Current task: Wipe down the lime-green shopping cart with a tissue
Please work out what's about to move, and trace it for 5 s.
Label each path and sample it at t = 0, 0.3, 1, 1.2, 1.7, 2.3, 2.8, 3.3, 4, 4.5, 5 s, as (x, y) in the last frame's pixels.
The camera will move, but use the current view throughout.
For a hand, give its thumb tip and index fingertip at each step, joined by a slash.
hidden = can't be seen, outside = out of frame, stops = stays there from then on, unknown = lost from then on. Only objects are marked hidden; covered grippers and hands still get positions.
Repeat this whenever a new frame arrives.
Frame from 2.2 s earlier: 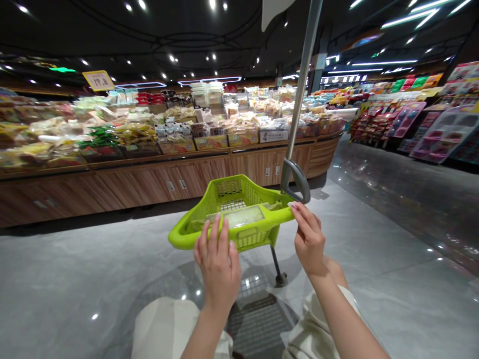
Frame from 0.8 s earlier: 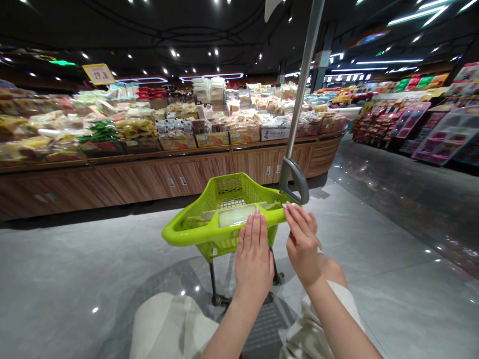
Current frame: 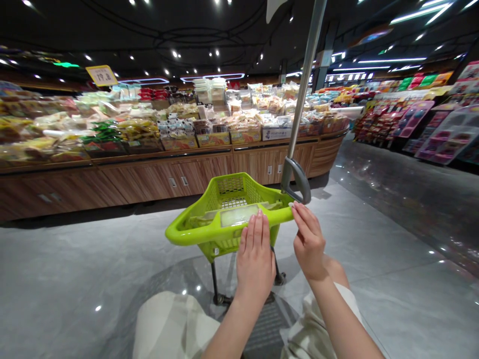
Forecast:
white tissue: (292, 205) (269, 212) (268, 215) (276, 214) (268, 214) (274, 211) (291, 208) (278, 214) (284, 213) (269, 217) (292, 208)
right hand: (303, 229)/(293, 208) (277, 238)/(267, 217) (274, 240)/(267, 219) (288, 237)/(277, 219) (274, 240)/(267, 219) (283, 235)/(274, 214) (302, 229)/(292, 209) (291, 238)/(279, 218) (294, 236)/(284, 217) (274, 243)/(268, 225) (298, 232)/(291, 213)

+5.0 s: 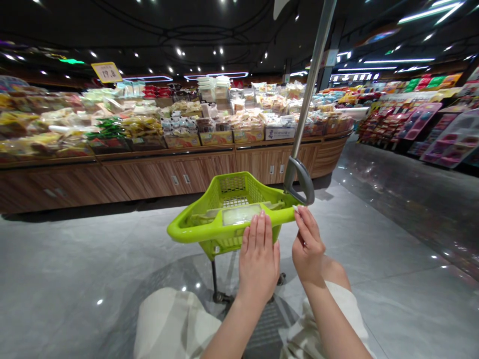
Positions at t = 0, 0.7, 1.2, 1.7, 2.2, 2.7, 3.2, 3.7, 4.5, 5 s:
white tissue: (296, 208) (294, 211) (301, 209) (281, 217) (271, 216) (292, 211) (301, 209) (279, 217) (292, 213) (272, 217)
left hand: (275, 243)/(269, 216) (272, 244)/(267, 218) (268, 245)/(266, 218) stops
right hand: (301, 232)/(295, 213) (300, 234)/(293, 214) (307, 232)/(300, 213) (290, 242)/(281, 223) (276, 242)/(272, 224) (298, 234)/(292, 215) (308, 230)/(301, 212) (287, 242)/(278, 223) (300, 236)/(293, 218) (279, 244)/(273, 223)

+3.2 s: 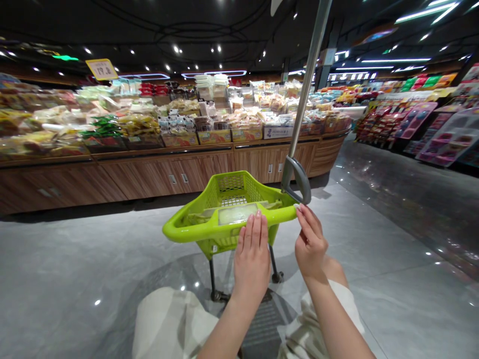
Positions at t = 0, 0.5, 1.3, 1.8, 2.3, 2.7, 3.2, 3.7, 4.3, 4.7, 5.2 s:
white tissue: (298, 207) (276, 216) (289, 212) (269, 216) (274, 213) (292, 209) (289, 210) (271, 215) (273, 214) (271, 214) (268, 215)
right hand: (304, 229)/(297, 211) (284, 240)/(275, 222) (297, 235)/(290, 217) (276, 243)/(270, 222) (282, 238)/(276, 217) (301, 232)/(293, 213) (298, 234)/(287, 214) (283, 241)/(271, 221) (287, 238)/(274, 218) (283, 239)/(272, 218) (279, 238)/(270, 218)

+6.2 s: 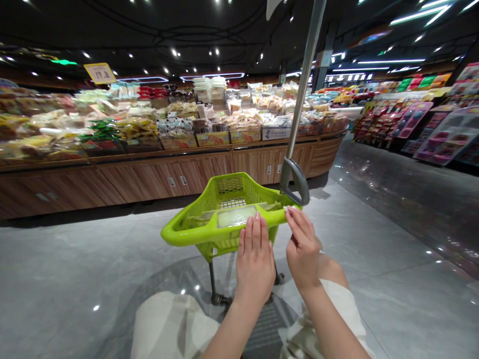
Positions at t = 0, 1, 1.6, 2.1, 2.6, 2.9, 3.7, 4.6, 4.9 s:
white tissue: (287, 209) (288, 204) (291, 207) (292, 209) (292, 209) (287, 212) (280, 213) (280, 211) (271, 214)
right hand: (296, 233)/(285, 211) (301, 230)/(284, 204) (301, 233)/(290, 209) (299, 234)/(292, 212) (299, 234)/(292, 213) (296, 236)/(285, 215) (289, 238)/(279, 217) (291, 236)/(281, 217) (279, 239)/(273, 219)

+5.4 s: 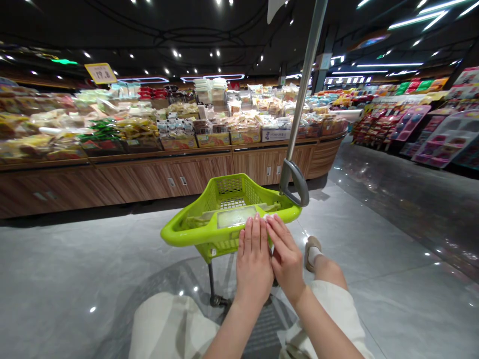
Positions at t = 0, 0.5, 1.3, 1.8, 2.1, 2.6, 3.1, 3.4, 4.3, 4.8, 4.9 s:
white tissue: (267, 217) (265, 216) (279, 210) (273, 217) (296, 209) (292, 209) (284, 211) (291, 211) (286, 214) (290, 211) (293, 210)
right hand: (279, 242)/(271, 220) (278, 241)/(265, 218) (292, 235)/(276, 210) (288, 241)/(274, 217) (302, 233)/(295, 214) (297, 234)/(292, 216) (289, 236)/(283, 216) (299, 235)/(290, 216) (293, 237)/(284, 220) (296, 236)/(287, 217) (298, 235)/(292, 215)

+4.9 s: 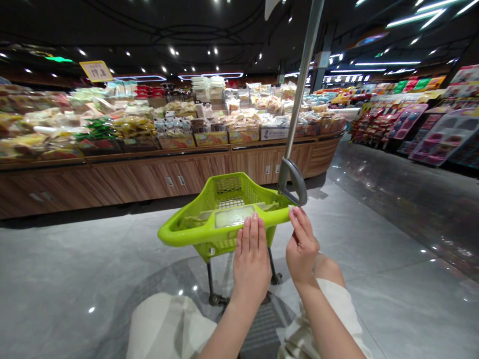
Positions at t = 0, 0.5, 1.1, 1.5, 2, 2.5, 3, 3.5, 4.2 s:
lime-green shopping cart: (231, 210) (231, 211) (232, 211) (232, 210) (233, 205) (232, 215) (236, 215) (230, 224) (224, 224)
white tissue: (291, 208) (274, 213) (283, 213) (312, 203) (269, 211) (244, 215) (219, 222) (238, 228) (236, 228)
left hand: (262, 246)/(262, 220) (262, 246)/(262, 219) (260, 247)/(261, 219) (263, 242)/(262, 219) (237, 221)/(236, 211) (169, 212)/(179, 207) (206, 257)/(217, 237) (208, 258)/(209, 231) (208, 257)/(205, 231)
right hand: (296, 233)/(290, 214) (282, 237)/(276, 217) (289, 238)/(279, 219) (312, 212)/(311, 198) (283, 221)/(271, 214) (252, 232)/(240, 216) (230, 235)/(217, 225) (251, 248)/(237, 229) (248, 250)/(233, 227)

